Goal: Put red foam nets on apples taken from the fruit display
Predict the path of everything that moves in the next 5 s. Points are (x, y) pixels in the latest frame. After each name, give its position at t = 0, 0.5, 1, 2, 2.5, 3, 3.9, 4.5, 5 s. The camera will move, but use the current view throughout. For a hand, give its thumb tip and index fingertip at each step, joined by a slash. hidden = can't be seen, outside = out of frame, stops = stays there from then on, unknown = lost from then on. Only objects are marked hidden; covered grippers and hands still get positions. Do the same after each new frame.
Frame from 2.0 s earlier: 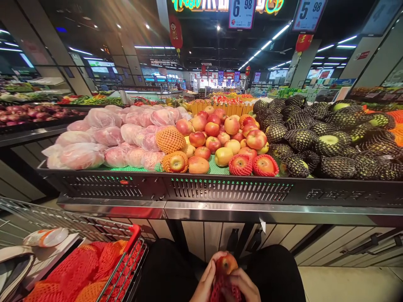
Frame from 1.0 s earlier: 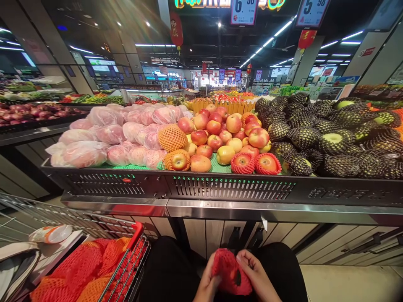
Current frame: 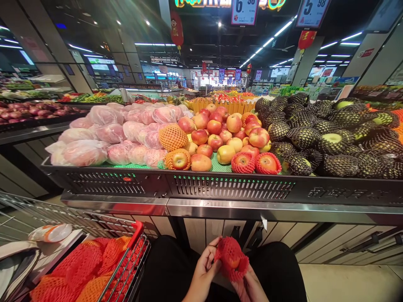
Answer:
red apple: (234, 262) (231, 262) (226, 269) (222, 265) (228, 268) (235, 271) (227, 267) (253, 238) (242, 142)
red foam net: (231, 258) (230, 260) (230, 268) (226, 266) (227, 266) (232, 270) (224, 269) (252, 237) (241, 141)
yellow-green apple: (226, 154) (226, 154) (226, 154) (226, 154) (226, 154) (226, 154) (226, 154) (226, 154) (215, 142)
left hand: (219, 258)/(218, 262) (217, 257)/(220, 246) (225, 268)/(227, 251) (222, 256)/(225, 252) (227, 257)/(228, 259) (226, 259)/(229, 256) (212, 256)/(230, 252) (222, 241)/(223, 226) (224, 163)/(225, 150)
right hand: (243, 266)/(237, 255) (245, 254)/(244, 261) (242, 253)/(240, 258) (236, 278)/(237, 260) (236, 281)/(232, 267) (236, 288)/(232, 255) (231, 293)/(239, 252) (243, 247)/(253, 221) (230, 138)/(245, 129)

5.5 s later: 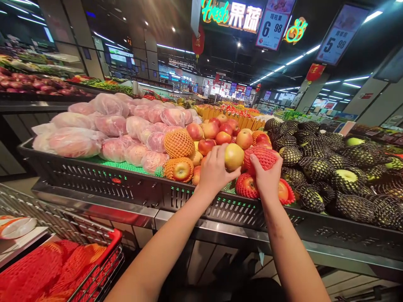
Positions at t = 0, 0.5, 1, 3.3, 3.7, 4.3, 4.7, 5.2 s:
red apple: (261, 161) (233, 167) (225, 172) stops
red foam net: (261, 160) (233, 167) (225, 173) stops
yellow-green apple: (232, 157) (213, 153) (215, 155) outside outside outside outside outside
red foam net: hidden hidden hidden hidden (61, 237) outside outside outside
left hand: (237, 167)/(228, 146) (226, 157)/(205, 140) (221, 162)/(209, 140) (96, 238)/(85, 242) (85, 240)/(78, 240) outside/(205, 287) outside outside
right hand: (250, 156)/(268, 152) (226, 176)/(226, 152) (222, 184)/(225, 158) outside outside unknown

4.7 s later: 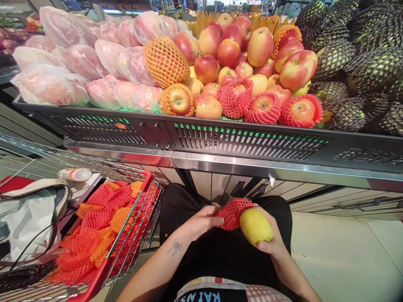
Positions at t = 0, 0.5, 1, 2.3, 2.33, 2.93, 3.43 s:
yellow-green apple: (256, 226) (253, 216) (244, 217) (237, 211) (236, 212) (232, 212) (239, 222)
red foam net: (235, 213) (226, 217) (235, 218) (240, 213) (241, 212) (233, 214) (240, 222)
left hand: (223, 218)/(225, 216) (218, 216)/(223, 214) (242, 231)/(235, 207) (241, 227)/(234, 199) (242, 228)/(235, 200) (231, 221)/(229, 200) (241, 239)/(236, 206)
right hand: (259, 246)/(249, 209) (246, 227)/(250, 204) (234, 227)/(244, 205) (248, 219)/(247, 220) (250, 218)/(249, 219) (242, 231)/(245, 226) (246, 236)/(245, 214)

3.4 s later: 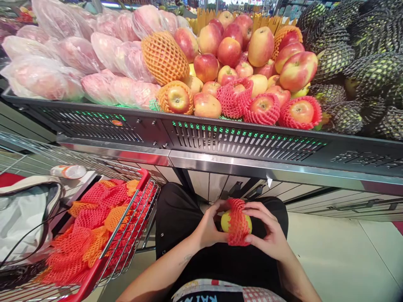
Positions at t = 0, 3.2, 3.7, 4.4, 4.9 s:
yellow-green apple: (236, 222) (276, 72) stops
red foam net: (237, 222) (268, 76) stops
orange foam net: hidden (231, 225) (223, 223) (220, 227) (234, 230)
left hand: (237, 239)/(233, 207) (229, 219)/(246, 227) (214, 206)/(229, 214) (224, 236)/(213, 223) unknown
right hand: (243, 237)/(242, 215) (238, 215)/(238, 218) (244, 214)/(238, 213) (236, 234)/(233, 229) (251, 230)/(246, 224)

